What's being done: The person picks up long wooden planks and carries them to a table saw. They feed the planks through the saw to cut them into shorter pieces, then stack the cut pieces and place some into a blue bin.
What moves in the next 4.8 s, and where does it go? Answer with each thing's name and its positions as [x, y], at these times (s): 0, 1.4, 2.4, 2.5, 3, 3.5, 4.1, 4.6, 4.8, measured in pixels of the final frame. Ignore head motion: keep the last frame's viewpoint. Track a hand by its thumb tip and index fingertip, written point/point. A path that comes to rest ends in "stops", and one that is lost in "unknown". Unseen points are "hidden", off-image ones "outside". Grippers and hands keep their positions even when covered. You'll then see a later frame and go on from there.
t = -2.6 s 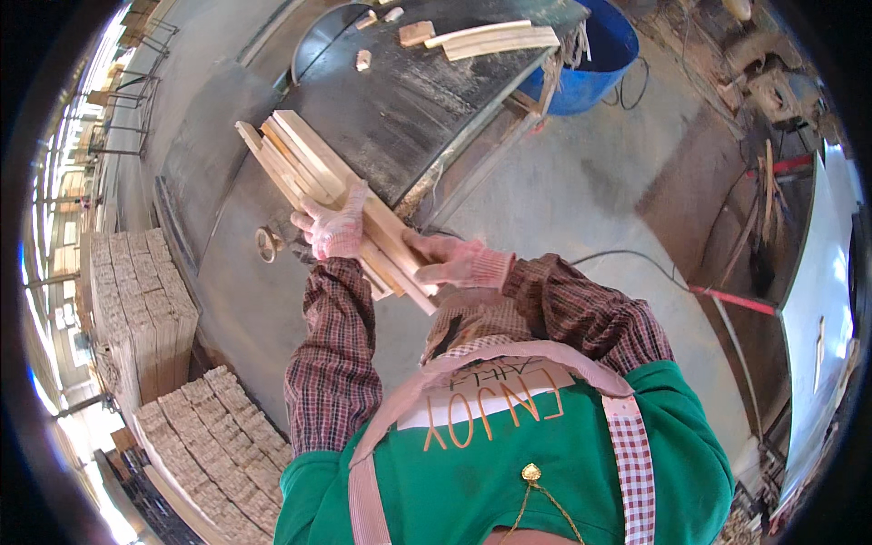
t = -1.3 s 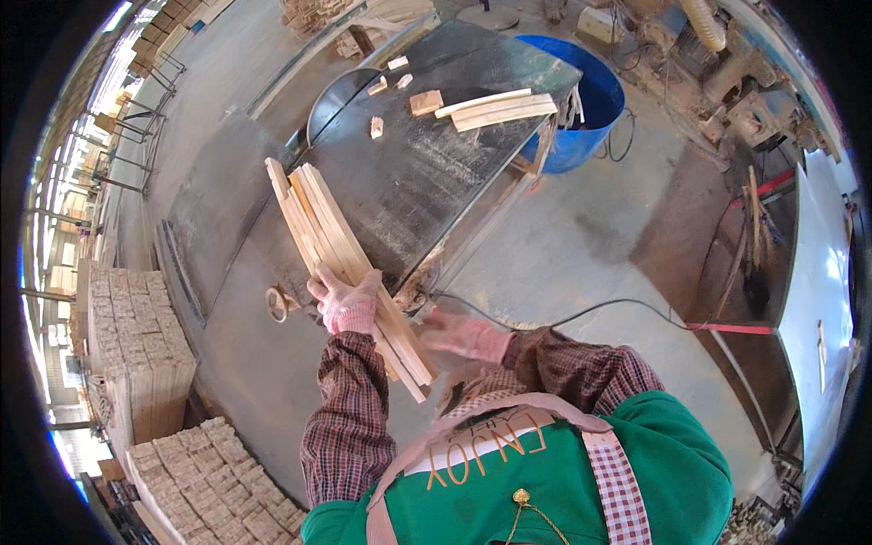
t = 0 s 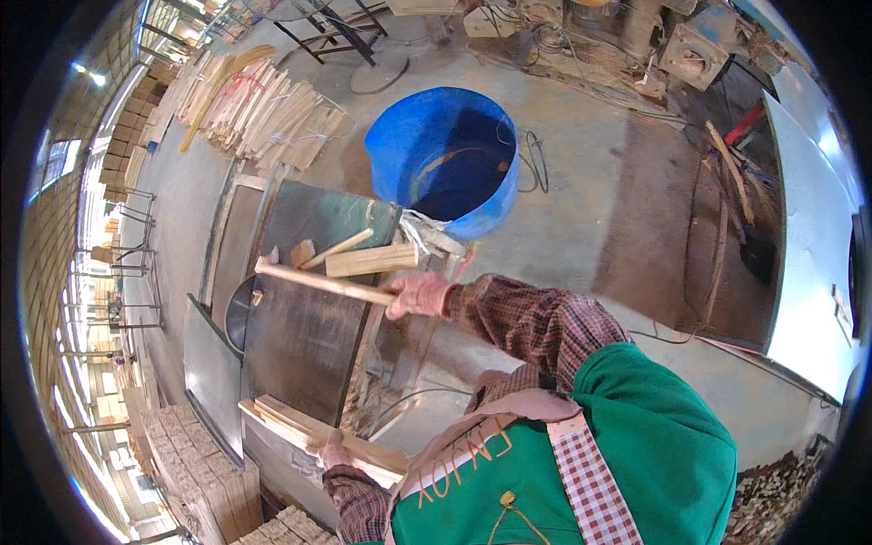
bundle of wooden planks: [324, 439] [363, 354] [362, 343] [363, 342] [363, 341] [356, 339] stops
single pale wooden slat: [327, 283] [555, 99] [553, 77] [517, 83] [424, 142] [409, 163] [367, 190] [398, 119] [442, 109]
blue plastic bin: [443, 161] [443, 161] [443, 161] [443, 161] [443, 161] [443, 161] [383, 150] stops
left hand: [340, 432]/[310, 443] [366, 335]/[335, 370] [366, 323]/[337, 355] [367, 322]/[335, 357] [372, 321]/[338, 363] [379, 320]/[344, 365] stops
right hand: [390, 316]/[385, 296] [604, 129]/[597, 123] [602, 108]/[594, 98] [580, 107]/[569, 90] [448, 129]/[442, 126] [436, 140]/[431, 139] [391, 201]/[392, 196] [421, 119]/[419, 114] [463, 106]/[459, 103]

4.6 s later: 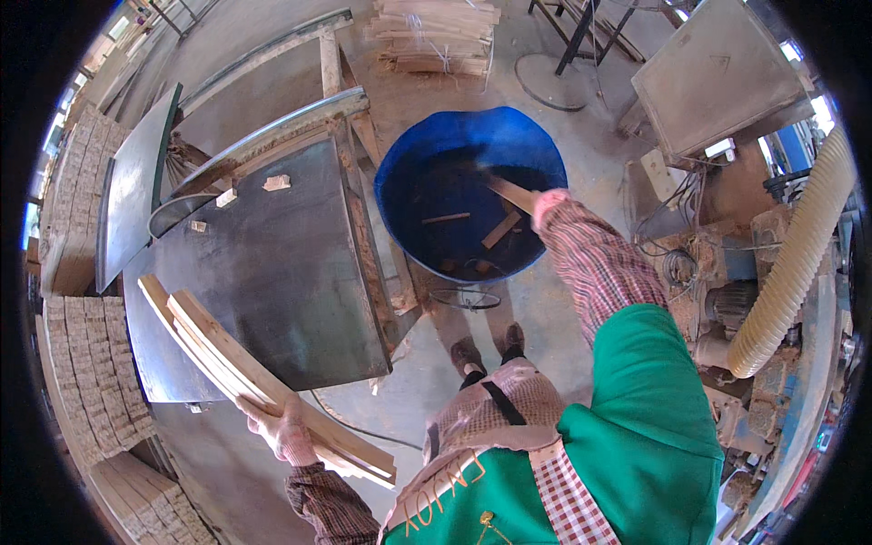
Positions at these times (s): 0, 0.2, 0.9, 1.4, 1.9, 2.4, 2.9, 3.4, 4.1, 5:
bundle of wooden planks: [262, 388] [259, 386] [266, 386] [266, 390] [262, 389] [264, 389] [262, 386] [269, 391] [255, 407] [230, 427]
single pale wooden slat: [518, 195] [557, 240] [522, 300] [443, 270] [424, 266] [455, 298] [476, 303] [516, 281] [465, 249] [443, 270]
blue plastic bin: [471, 193] [471, 193] [485, 214] [479, 191] stops
left hand: [289, 399]/[236, 397] [290, 396]/[238, 396] [294, 387]/[236, 389] [291, 387]/[234, 388] [291, 392]/[236, 392] [291, 391]/[235, 390] [293, 389]/[237, 389] [291, 391]/[234, 391] [278, 413]/[227, 409] [244, 429]/[203, 420]
right hand: [532, 227]/[537, 216] [572, 268]/[573, 254] [546, 334]/[548, 320] [462, 308]/[470, 294] [429, 310]/[442, 303] [483, 351]/[484, 325] [516, 363]/[513, 332] [540, 347]/[545, 312] [475, 314]/[479, 298] [520, 307]/[521, 290]

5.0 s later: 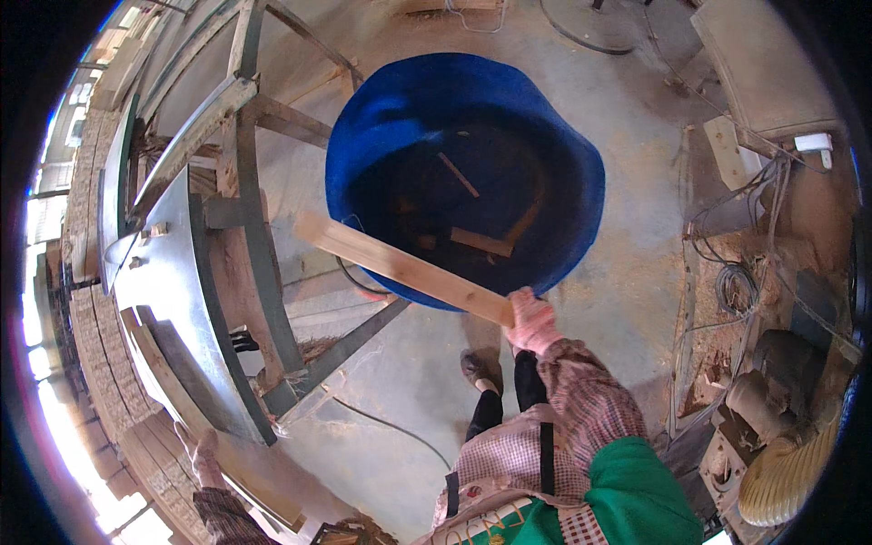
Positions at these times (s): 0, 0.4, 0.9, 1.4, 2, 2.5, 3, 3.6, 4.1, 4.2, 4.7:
bundle of wooden planks: [198, 429] [210, 440] [208, 439] [198, 438] [197, 442] [206, 440] [206, 443] [205, 447] [191, 431] [188, 424] [273, 518]
single pale wooden slat: [411, 270] [501, 228] [656, 220] [625, 198] [556, 84] [585, 301] [596, 210] [591, 161] [620, 251] [614, 226] [213, 439]
blue plastic bin: [465, 180] [471, 213] [469, 221] [471, 224] [462, 203] [465, 196] [460, 176] [454, 158] [446, 139] stops
left hand: [205, 434]/[179, 421] [209, 433]/[190, 423] [211, 433]/[190, 424] [213, 448]/[199, 444] [211, 459]/[200, 450] [214, 446]/[187, 439] [216, 446]/[191, 441] [213, 446]/[187, 437] [222, 419]/[197, 410] [223, 414]/[197, 403] [281, 498]/[273, 497]
right hand: [510, 322]/[513, 301] [606, 243]/[601, 225] [586, 295]/[602, 289] [590, 272]/[590, 266] [551, 131]/[570, 134] [571, 278]/[574, 276] [562, 236]/[561, 235] [566, 181]/[562, 192] [588, 295]/[602, 279] [583, 294]/[596, 278] [292, 472]/[272, 435]

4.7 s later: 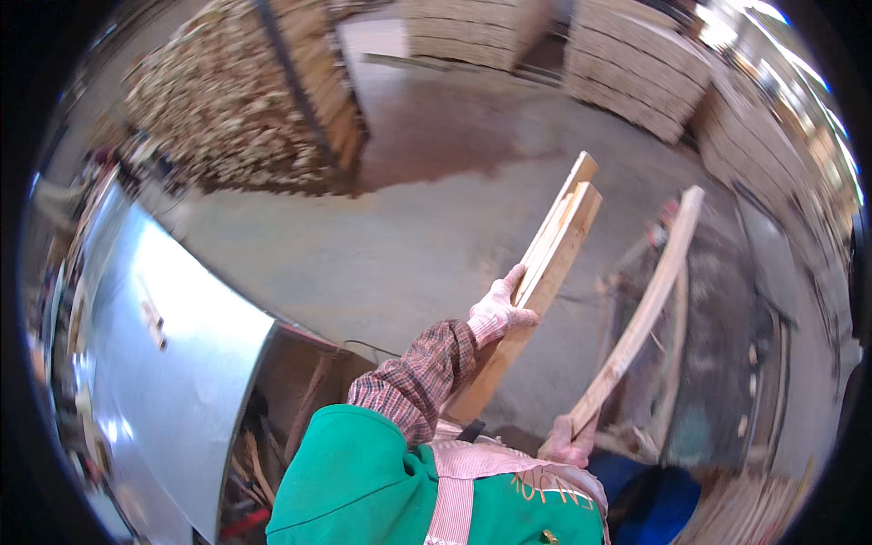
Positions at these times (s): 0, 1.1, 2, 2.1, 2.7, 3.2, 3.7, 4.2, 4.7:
bundle of wooden planks: [525, 293] [256, 186] [194, 370] [205, 387] [221, 393] [209, 389] [199, 340] stops
single pale wooden slat: [640, 324] [266, 176] [196, 367] [204, 382] [219, 377] [207, 377] hidden hidden hidden
shorter brownish plank: [150, 324] [150, 324] [150, 324] [150, 324] [150, 324] [154, 328] [161, 284] [301, 248] [389, 230]
longer pale plank: [154, 309] [154, 309] [154, 309] [154, 309] [164, 297] [158, 322] [164, 305] [296, 273] [378, 258]
left hand: [536, 319]/[518, 267] [289, 193]/[265, 213] [203, 348]/[200, 390] [215, 363]/[209, 403] [235, 356]/[228, 398] [227, 353]/[224, 396] [202, 256]/[210, 301] [318, 210]/[343, 239] [353, 227]/[386, 229]
right hand: [580, 415]/[606, 404] [335, 212]/[330, 192] [207, 283]/[199, 287] [192, 285]/[184, 288] [161, 290]/[158, 303] [163, 320]/[158, 330] [174, 282]/[184, 309] [283, 264]/[320, 283] [375, 245]/[390, 255]

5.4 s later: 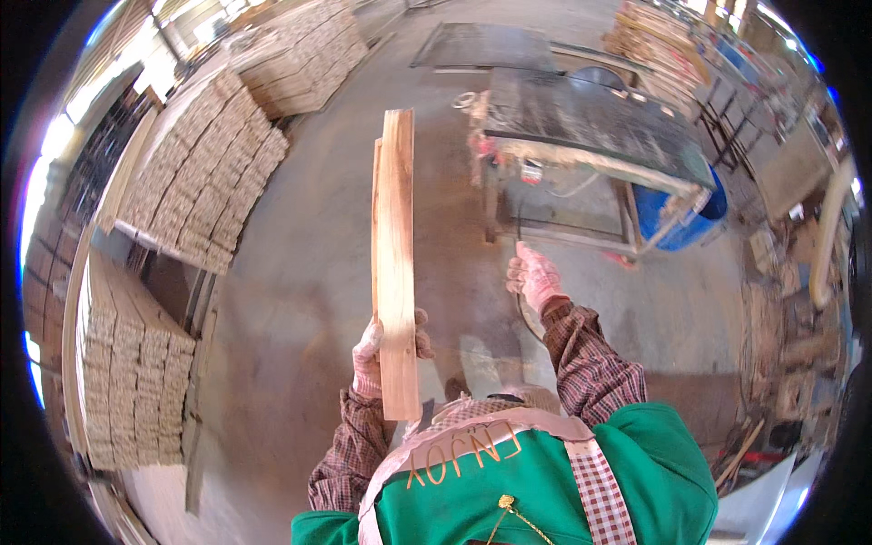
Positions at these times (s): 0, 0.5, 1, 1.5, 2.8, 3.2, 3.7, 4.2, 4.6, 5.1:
shorter brownish plank: [377, 266] [343, 187] [379, 112] [407, 66] [410, 42] [425, 40] [462, 60] [456, 66] [467, 67] [462, 46]
longer pale plank: [398, 266] [351, 168] [393, 87] [417, 49] [410, 46] [426, 38] [463, 47] [457, 46] [458, 48] [451, 28]
left hand: [371, 328]/[404, 304] [323, 240]/[363, 235] [351, 142]/[386, 154] [386, 89]/[405, 109] [391, 61]/[405, 74] [412, 63]/[423, 73] [459, 85]/[467, 94] [442, 81]/[455, 91] [454, 88]/[460, 102] [435, 60]/[440, 71]
right hand: [518, 244]/[513, 252] [524, 190]/[522, 209] [535, 201]/[530, 205] [534, 201]/[532, 207] [530, 218]/[530, 226] [525, 227]/[533, 229] [442, 90]/[468, 96] [441, 90]/[460, 97] [426, 93]/[458, 91] [417, 68]/[448, 76]

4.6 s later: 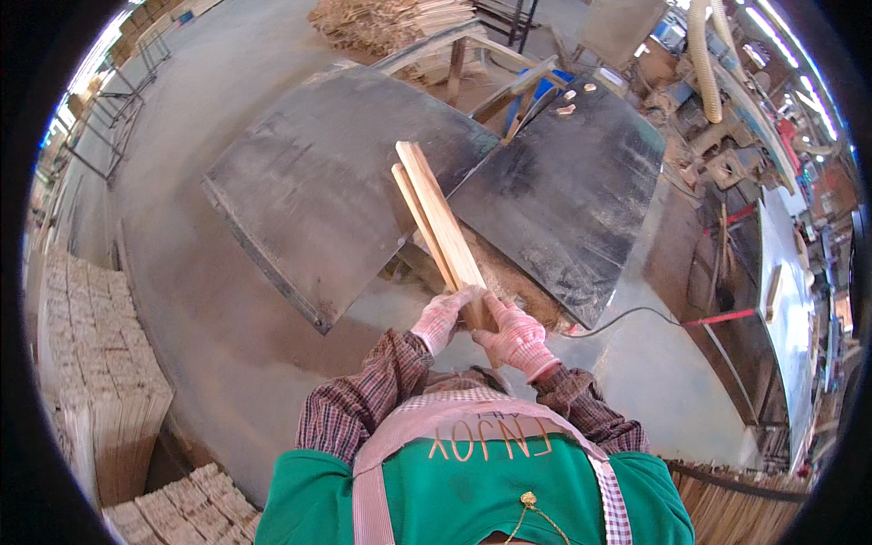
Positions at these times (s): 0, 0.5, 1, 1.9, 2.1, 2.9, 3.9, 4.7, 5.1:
shorter brownish plank: [425, 234] [402, 210] [341, 191] [357, 193] [357, 193] [357, 193] [435, 133] [461, 109] [466, 109]
longer pale plank: [446, 234] [419, 214] [347, 207] [411, 177] [422, 181] [424, 199] [478, 142] [493, 117] [499, 117]
sliding metal saw tabletop: [341, 184] [341, 184] [341, 184] [343, 191] [345, 190] [352, 192] [398, 145] [420, 127] [426, 129]
left hand: [473, 288]/[478, 291] [411, 282]/[420, 283] [300, 217]/[302, 203] [323, 162]/[347, 135] [342, 152]/[370, 129] [366, 180]/[394, 158] [409, 138]/[433, 100] [439, 117]/[456, 84] [443, 116]/[461, 84]
right hand: [474, 339]/[491, 290] [391, 316]/[432, 277] [288, 290]/[313, 257] [257, 264]/[276, 254] [260, 258]/[280, 252] [273, 245]/[290, 250] [342, 180]/[361, 183] [373, 157]/[391, 160] [382, 153]/[398, 158]

